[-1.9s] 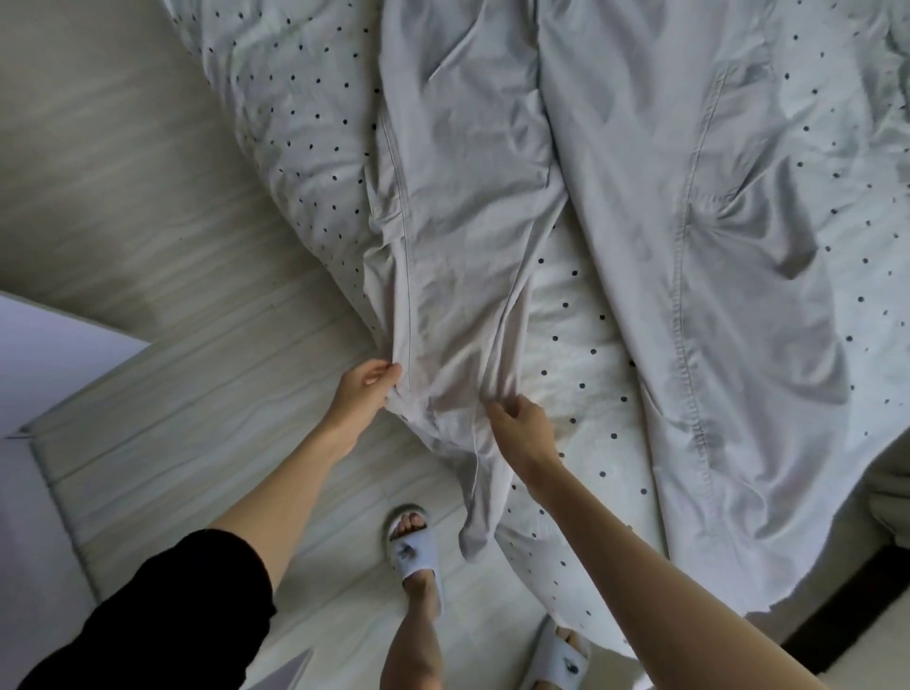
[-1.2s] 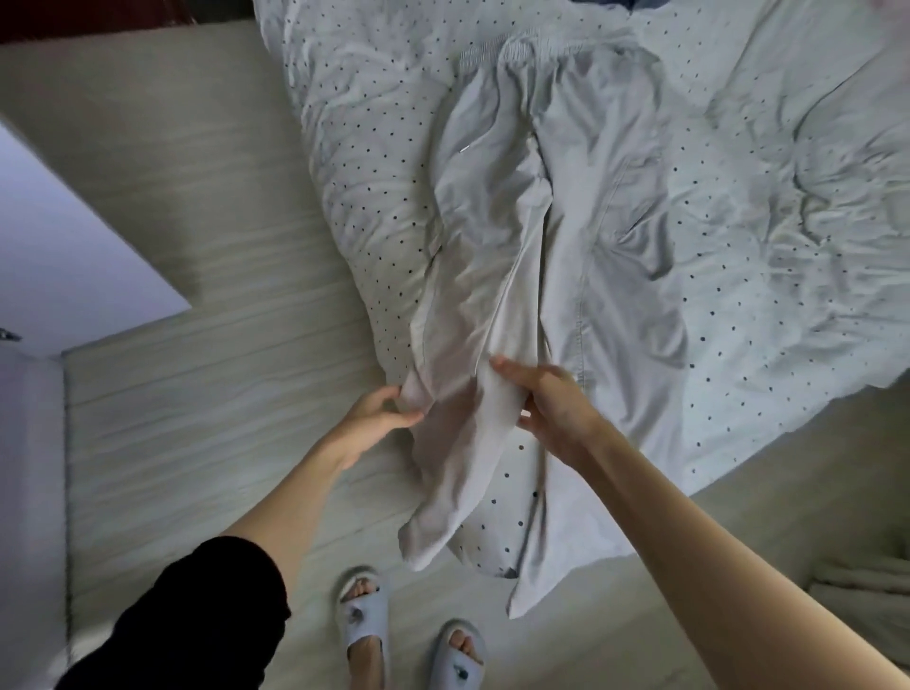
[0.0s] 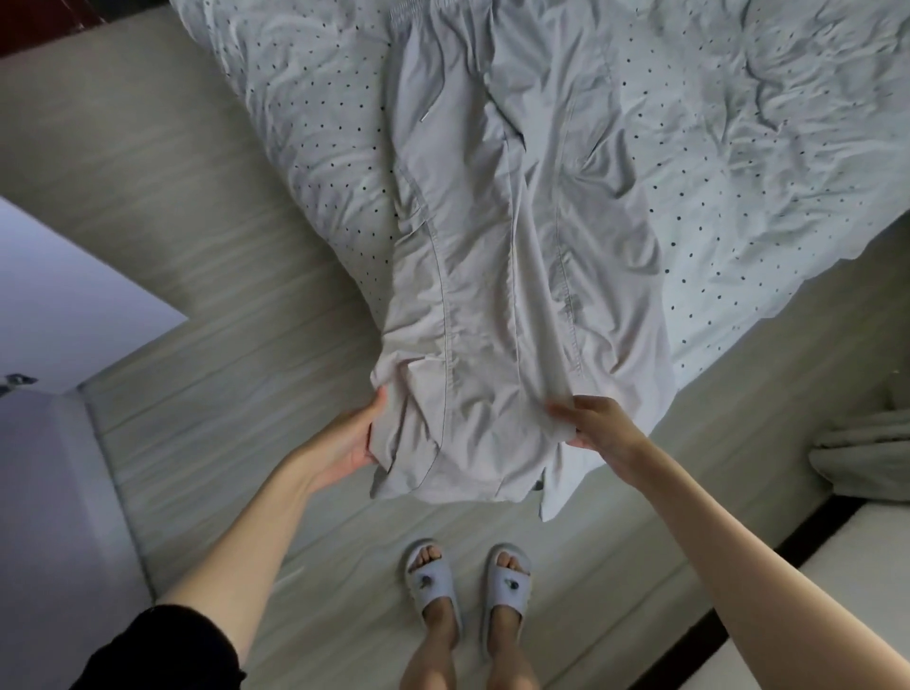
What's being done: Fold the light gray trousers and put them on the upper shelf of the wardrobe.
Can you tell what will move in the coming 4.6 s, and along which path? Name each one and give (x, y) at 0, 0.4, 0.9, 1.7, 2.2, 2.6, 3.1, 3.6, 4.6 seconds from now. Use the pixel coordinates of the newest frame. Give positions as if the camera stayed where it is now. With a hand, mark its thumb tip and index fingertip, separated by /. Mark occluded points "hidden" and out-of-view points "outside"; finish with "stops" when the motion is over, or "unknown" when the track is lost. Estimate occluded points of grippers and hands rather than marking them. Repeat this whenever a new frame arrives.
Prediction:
light gray trousers: (515, 242) (524, 266) (554, 297) (562, 303) (629, 298) (621, 287) (576, 236) (551, 182) (575, 158)
left hand: (392, 389)/(419, 404) (412, 491)/(410, 495) (448, 522)/(448, 531) (456, 559)/(457, 561) (642, 496)/(653, 500) (654, 457)/(654, 451) (539, 351)/(533, 356) (493, 222)/(498, 215) (499, 96)/(507, 116)
right hand: (544, 405)/(542, 411) (543, 478)/(548, 469) (609, 532)/(626, 542) (646, 536)/(643, 529) (692, 562)/(672, 538) (759, 505)/(739, 503) (683, 388)/(674, 378) (596, 243)/(586, 241) (611, 62)/(603, 55)

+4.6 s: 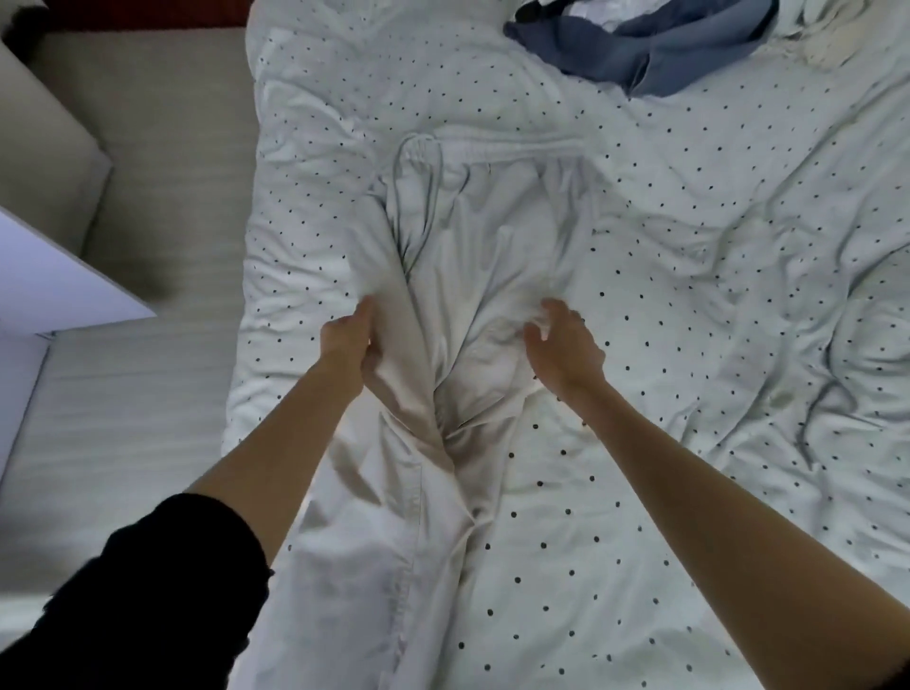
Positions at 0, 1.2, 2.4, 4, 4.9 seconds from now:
light gray trousers: (434, 413) (530, 296) (487, 234) (535, 348) (599, 333)
left hand: (375, 298)/(376, 324) (575, 195)/(572, 223) (552, 227)/(548, 161) (651, 333)/(627, 303) (440, 283)/(473, 281)
right hand: (532, 317)/(543, 297) (571, 176)/(562, 170) (571, 115)/(589, 144) (705, 215)/(716, 209) (692, 202)/(697, 203)

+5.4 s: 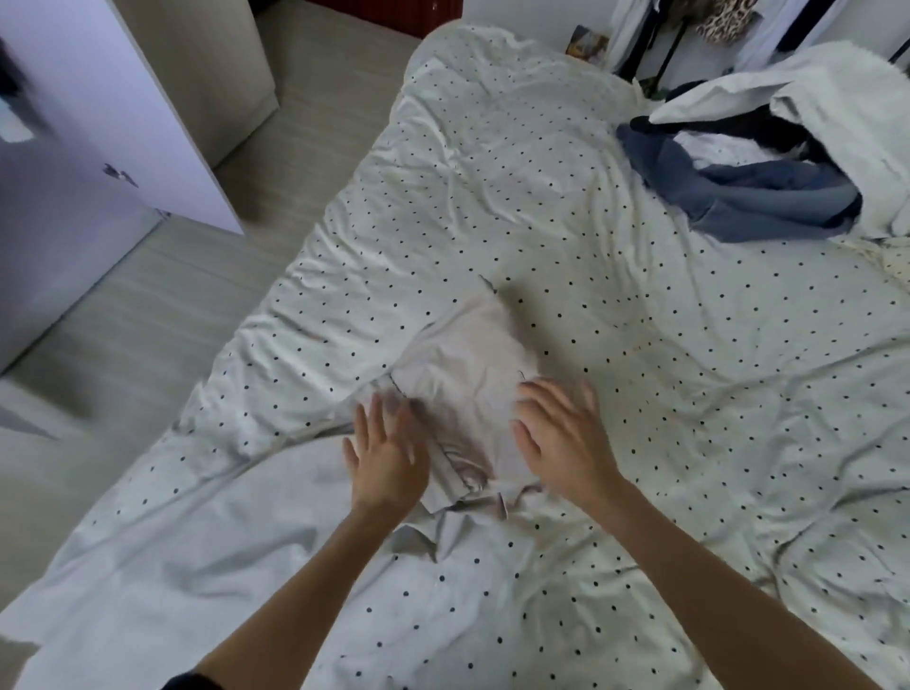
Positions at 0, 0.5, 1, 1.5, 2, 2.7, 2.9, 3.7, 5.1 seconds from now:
light gray trousers: (398, 462) (456, 424) (523, 351) (465, 406) (403, 426) (327, 525) (323, 530) (229, 581) (320, 534)
left hand: (414, 433)/(394, 387) (519, 404)/(500, 379) (462, 331)/(491, 333) (468, 375)/(470, 372) (381, 409)/(415, 425) (333, 540)/(296, 490) (320, 564)/(282, 504) (227, 579)/(144, 544) (236, 581)/(300, 511)
right hand: (518, 418)/(521, 418) (546, 342)/(565, 344) (582, 296)/(594, 284) (550, 338)/(580, 323) (429, 388)/(450, 355) (388, 451)/(410, 415) (354, 470)/(376, 456) (224, 642)/(229, 570) (309, 618)/(347, 543)

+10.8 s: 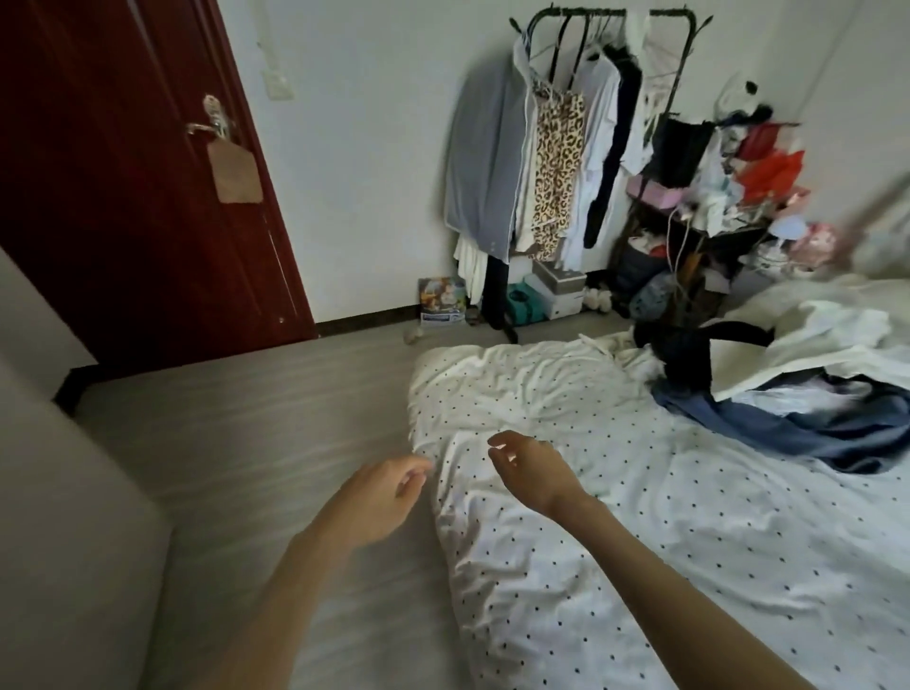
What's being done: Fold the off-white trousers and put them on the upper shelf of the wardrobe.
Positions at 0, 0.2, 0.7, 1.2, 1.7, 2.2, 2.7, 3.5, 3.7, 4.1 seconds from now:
off-white drawstring trousers: (818, 341) (818, 341) (818, 341) (807, 347) (785, 345) (751, 348) (710, 379) (658, 417) (660, 427) (644, 433)
left hand: (421, 474)/(435, 463) (442, 388)/(455, 384) (537, 282)/(550, 287) (671, 283)/(683, 290) (704, 308)/(717, 311) (751, 348)/(731, 334) (651, 400)/(641, 378) (657, 390)/(674, 402) (637, 387)/(650, 391) (649, 347)/(665, 328)
right hand: (491, 447)/(486, 440) (508, 384)/(506, 376) (622, 305)/(628, 306) (783, 335)/(801, 362) (781, 346)/(780, 348) (681, 362)/(682, 369) (759, 349)/(749, 364) (665, 407)/(654, 430) (710, 399)/(732, 416) (682, 402)/(674, 411)

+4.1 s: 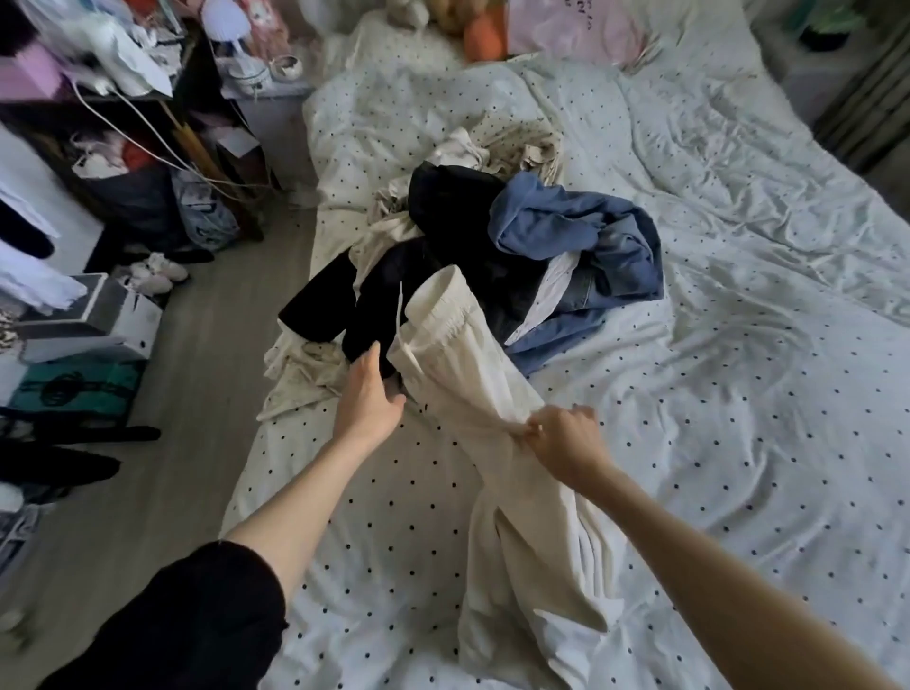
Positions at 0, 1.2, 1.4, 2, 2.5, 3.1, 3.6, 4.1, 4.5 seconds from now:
off-white drawstring trousers: (519, 477) (589, 523) (601, 524) (466, 681) outside hidden hidden hidden hidden
left hand: (400, 389)/(376, 340) (452, 456)/(452, 432) (462, 430)/(467, 421) (77, 619)/(73, 502) outside unknown
right hand: (529, 422)/(533, 439) (619, 369)/(625, 369) (689, 352)/(697, 365) outside unknown

